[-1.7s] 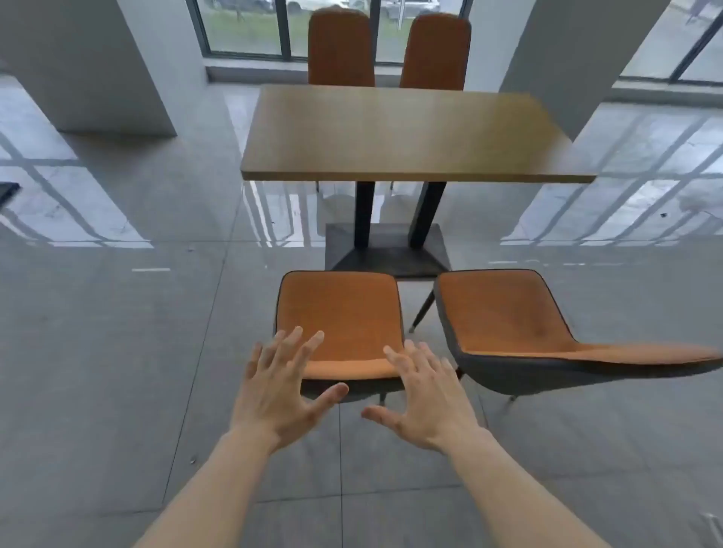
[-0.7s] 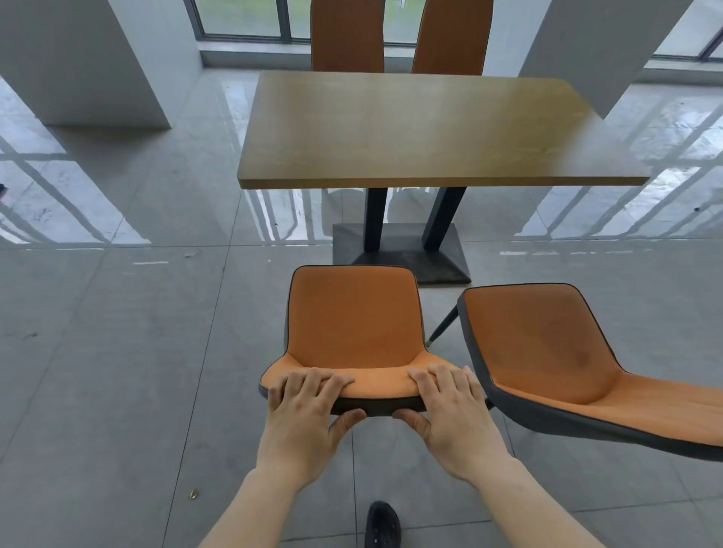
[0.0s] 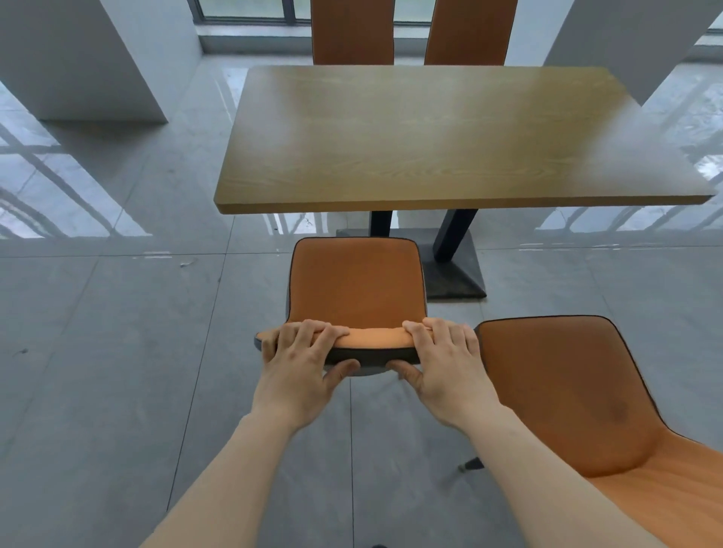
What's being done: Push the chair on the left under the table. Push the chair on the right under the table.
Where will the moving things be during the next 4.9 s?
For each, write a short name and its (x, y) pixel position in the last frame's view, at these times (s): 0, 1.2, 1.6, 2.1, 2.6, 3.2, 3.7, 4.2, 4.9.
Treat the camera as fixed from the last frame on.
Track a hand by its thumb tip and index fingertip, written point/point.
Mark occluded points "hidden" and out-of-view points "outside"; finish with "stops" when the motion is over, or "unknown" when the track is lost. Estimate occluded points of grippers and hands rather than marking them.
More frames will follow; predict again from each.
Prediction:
orange chair with dark gray back: (357, 303) (341, 307) stops
orange chair with dark gray back: (587, 412) (587, 412) (587, 412) (587, 412) (595, 417) (591, 402) (583, 384) (561, 335) (543, 295)
left hand: (352, 360)/(343, 332) (408, 510)/(381, 411) outside/(659, 545) outside outside outside outside outside/(718, 393) outside/(677, 315)
right hand: (392, 357)/(406, 323) outside/(566, 441) outside outside outside outside outside outside (717, 343)/(719, 307)

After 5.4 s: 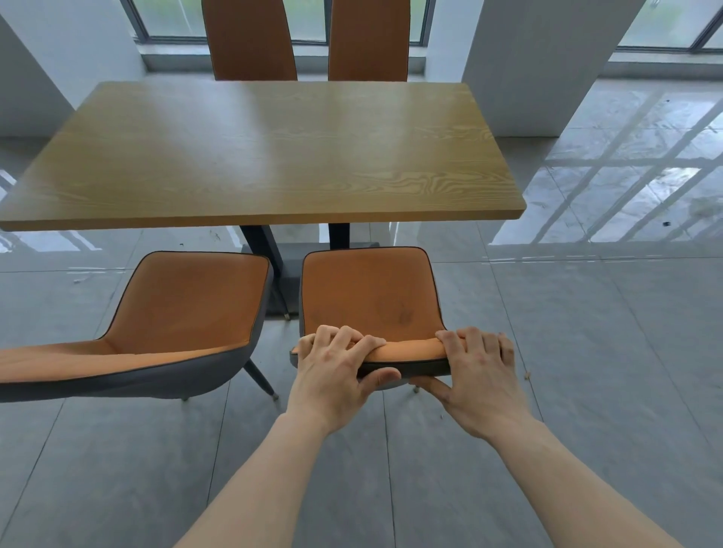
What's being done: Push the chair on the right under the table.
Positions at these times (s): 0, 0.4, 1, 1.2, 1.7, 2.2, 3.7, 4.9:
orange chair with dark gray back: (372, 313) (371, 312) (403, 295) stops
left hand: (394, 364)/(381, 338) (395, 364)/(381, 337) (433, 345)/(407, 300) (540, 296)/(495, 244) outside outside outside outside
right hand: (414, 372)/(439, 335) (413, 372)/(442, 333) (460, 367)/(482, 310) (569, 323)/(582, 262) outside outside outside outside

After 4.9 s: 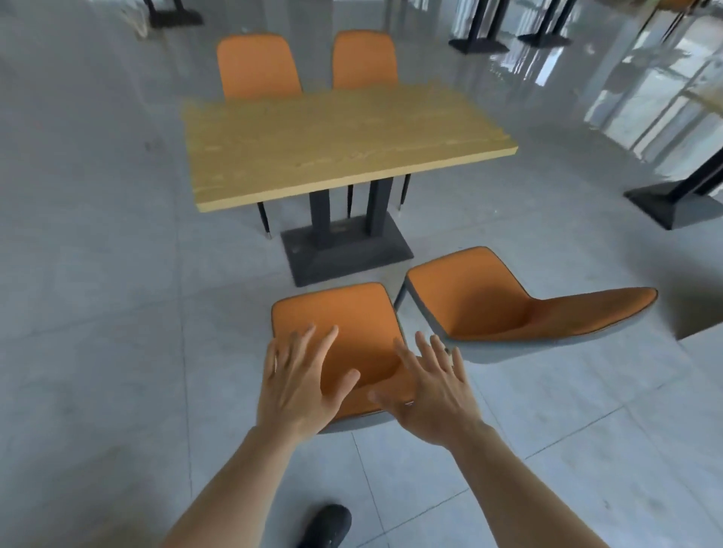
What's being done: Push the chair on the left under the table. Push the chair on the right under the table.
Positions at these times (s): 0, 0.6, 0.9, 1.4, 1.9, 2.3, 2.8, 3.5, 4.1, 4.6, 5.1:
orange chair with light gray back: (342, 353) (351, 350) (346, 330) (330, 289) (320, 261) (315, 256) (312, 268) stops
orange chair with light gray back: (503, 307) (503, 307) (503, 307) (503, 307) (503, 307) (503, 307) (503, 307) (503, 307) (521, 300) (511, 291) (481, 254)
left hand: (355, 368)/(334, 326) (392, 406)/(361, 380) (390, 371)/(362, 357) (365, 298)/(343, 293) (344, 251)/(326, 253) (323, 241)/(307, 242) (327, 242)/(305, 225) (548, 243)/(511, 224) (650, 314)/(599, 294) (624, 301)/(587, 298) (570, 250)/(538, 249)
right hand: (372, 390)/(397, 334) (400, 407)/(405, 370) (400, 371)/(401, 339) (373, 301)/(378, 284) (351, 251)/(360, 242) (330, 246)/(343, 236) (340, 245)/(349, 221) (577, 257)/(566, 229) (650, 320)/(618, 297) (622, 301)/(607, 291) (566, 253)/(558, 248)

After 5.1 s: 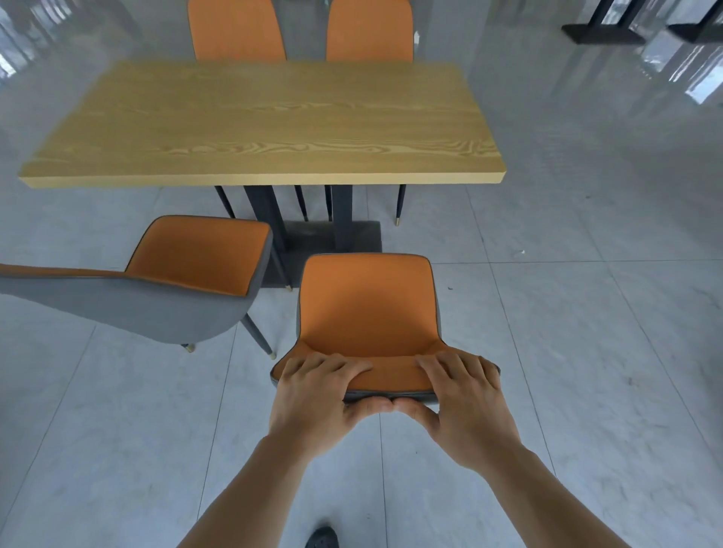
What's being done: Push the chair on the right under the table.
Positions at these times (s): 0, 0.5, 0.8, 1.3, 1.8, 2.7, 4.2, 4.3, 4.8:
orange chair with light gray back: (371, 324) (369, 280) (371, 278) (373, 275) (375, 275) (377, 272) (309, 269) stops
left hand: (390, 397)/(369, 365) (390, 305)/(371, 288) (396, 303)/(376, 288) (406, 300)/(384, 288) (404, 304)/(377, 280) (404, 300)/(375, 289) (10, 273)/(32, 264) (24, 275)/(41, 266) (33, 292)/(44, 278)
right hand: (397, 395)/(423, 370) (396, 305)/(418, 290) (401, 304)/(422, 291) (410, 305)/(427, 287) (411, 304)/(426, 288) (409, 300)/(427, 295) (30, 273)/(95, 258) (51, 275)/(105, 260) (32, 279)/(120, 286)

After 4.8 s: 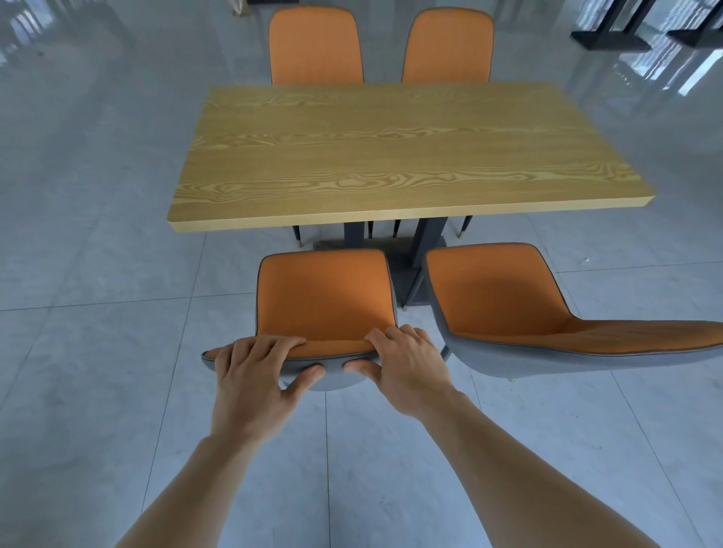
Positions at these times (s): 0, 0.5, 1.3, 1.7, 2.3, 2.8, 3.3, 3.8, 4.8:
left hand: (316, 368)/(299, 347) (328, 375)/(305, 358) (321, 357)/(299, 337) (327, 357)/(303, 338) (330, 362)/(308, 342) (324, 366)/(303, 342) (284, 357)/(251, 288) (61, 237)/(47, 157) outside
right hand: (344, 358)/(371, 349) (357, 372)/(369, 341) (348, 356)/(363, 324) (352, 356)/(365, 320) (355, 360)/(371, 323) (352, 367)/(369, 321) (320, 360)/(359, 283) (133, 251)/(224, 165) outside

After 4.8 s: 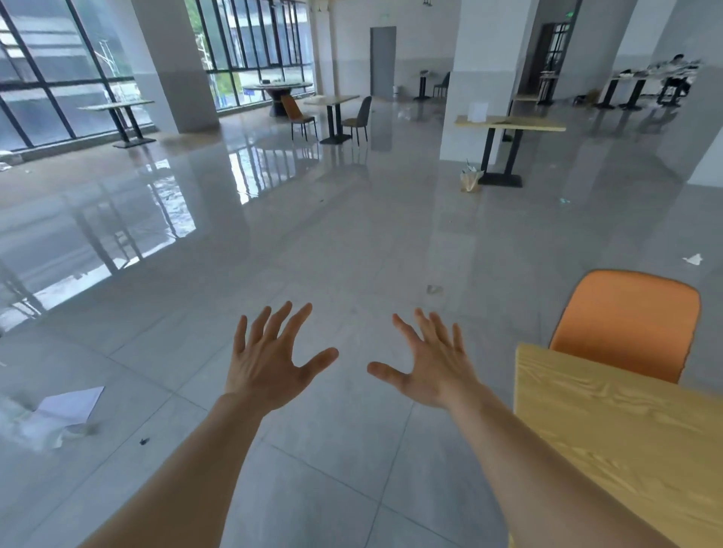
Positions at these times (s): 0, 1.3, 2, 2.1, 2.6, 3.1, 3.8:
orange chair with dark gray back: (627, 325) (627, 325) (627, 325) (627, 325) (627, 325) (627, 325) (659, 318)
left hand: (333, 350)/(307, 299) (523, 147)/(523, 138) (714, 165)/outside outside outside (663, 261)/(677, 283) (662, 278)/(666, 292)
right hand: (371, 364)/(398, 311) (536, 158)/(560, 152) (721, 179)/outside outside outside (652, 259)/(631, 282) (652, 270)/(629, 290)

